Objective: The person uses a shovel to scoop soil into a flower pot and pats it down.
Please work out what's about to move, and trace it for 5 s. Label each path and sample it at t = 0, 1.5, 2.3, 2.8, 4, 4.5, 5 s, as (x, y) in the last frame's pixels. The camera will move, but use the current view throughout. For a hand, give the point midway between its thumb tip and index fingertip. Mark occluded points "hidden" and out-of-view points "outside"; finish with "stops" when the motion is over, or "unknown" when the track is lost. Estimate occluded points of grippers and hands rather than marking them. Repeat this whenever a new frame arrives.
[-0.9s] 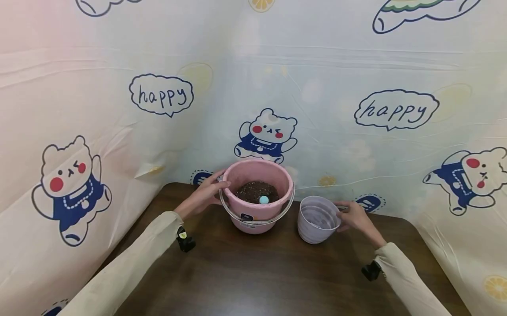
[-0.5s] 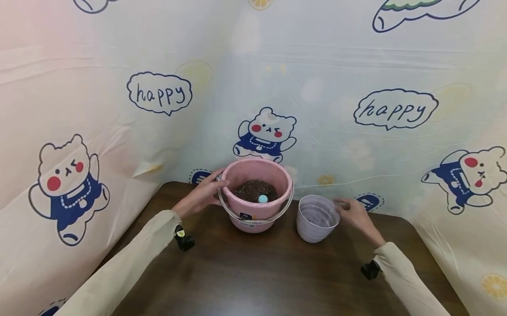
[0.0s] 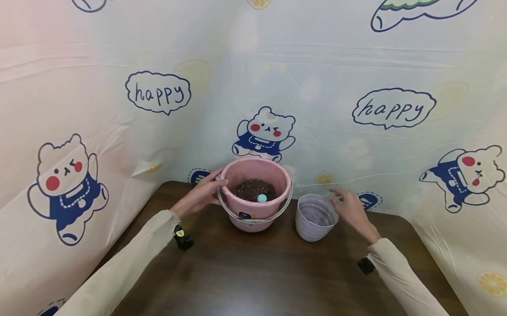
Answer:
right hand: (323, 193) (292, 181) (256, 197) (248, 202) (262, 190) (263, 195) unknown

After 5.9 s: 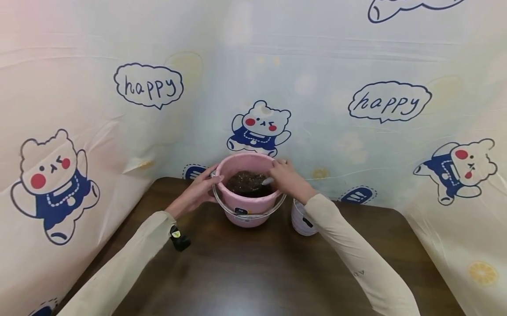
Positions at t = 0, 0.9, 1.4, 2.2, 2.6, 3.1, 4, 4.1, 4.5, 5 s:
small light blue shovel: (264, 183) (262, 180) (265, 176) (274, 173) (277, 172) (285, 169) (310, 170) (314, 170) (326, 176) (337, 189)
right hand: (264, 183) (264, 181) (262, 179) (275, 175) (278, 174) (288, 171) (314, 172) (317, 172) (331, 178) (341, 191)

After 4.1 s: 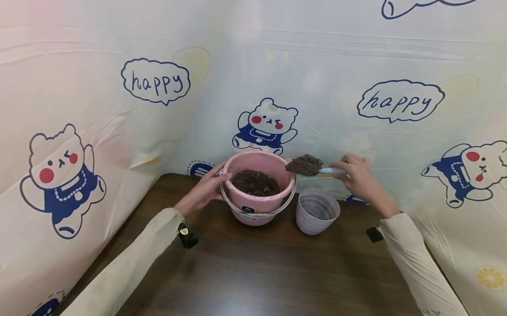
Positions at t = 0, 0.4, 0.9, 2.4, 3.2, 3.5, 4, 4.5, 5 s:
small light blue shovel: (321, 169) (333, 176) (343, 189) (332, 205) (333, 204) (336, 202) (340, 189) (327, 169) (301, 163)
right hand: (324, 172) (337, 178) (347, 191) (335, 201) (340, 202) (344, 197) (351, 185) (337, 169) (309, 164)

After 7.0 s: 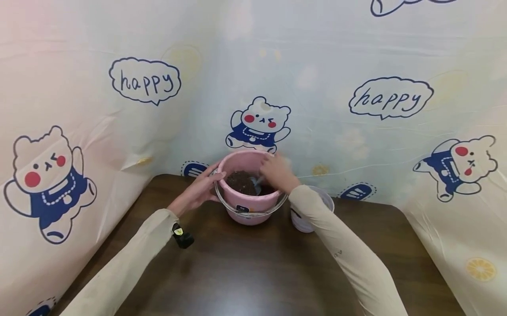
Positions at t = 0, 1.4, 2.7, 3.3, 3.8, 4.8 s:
small light blue shovel: (259, 181) (255, 180) (257, 178) (259, 173) (259, 171) (275, 171)
right hand: (256, 172) (251, 177) (254, 176) (260, 172) (263, 171) (279, 171)

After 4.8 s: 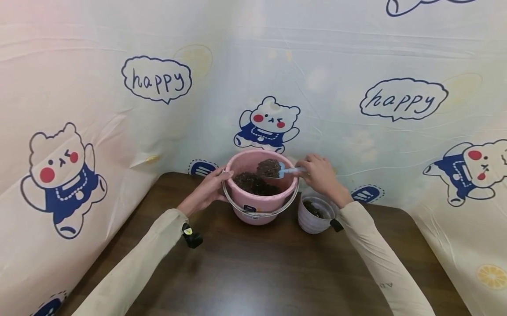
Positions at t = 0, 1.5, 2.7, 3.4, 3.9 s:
small light blue shovel: (284, 171) (319, 176) (339, 194) (343, 202) (343, 202)
right hand: (288, 172) (325, 178) (347, 198) (351, 204) (351, 203)

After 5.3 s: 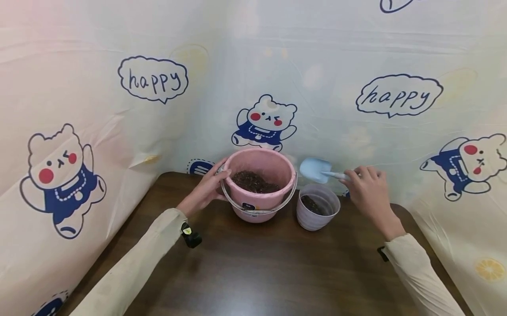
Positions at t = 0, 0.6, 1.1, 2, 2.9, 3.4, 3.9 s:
small light blue shovel: (327, 173) (309, 168) (295, 162) (281, 168) (270, 180) (266, 183) (259, 182)
right hand: (337, 177) (318, 169) (305, 162) (284, 164) (270, 174) (265, 180) (261, 180)

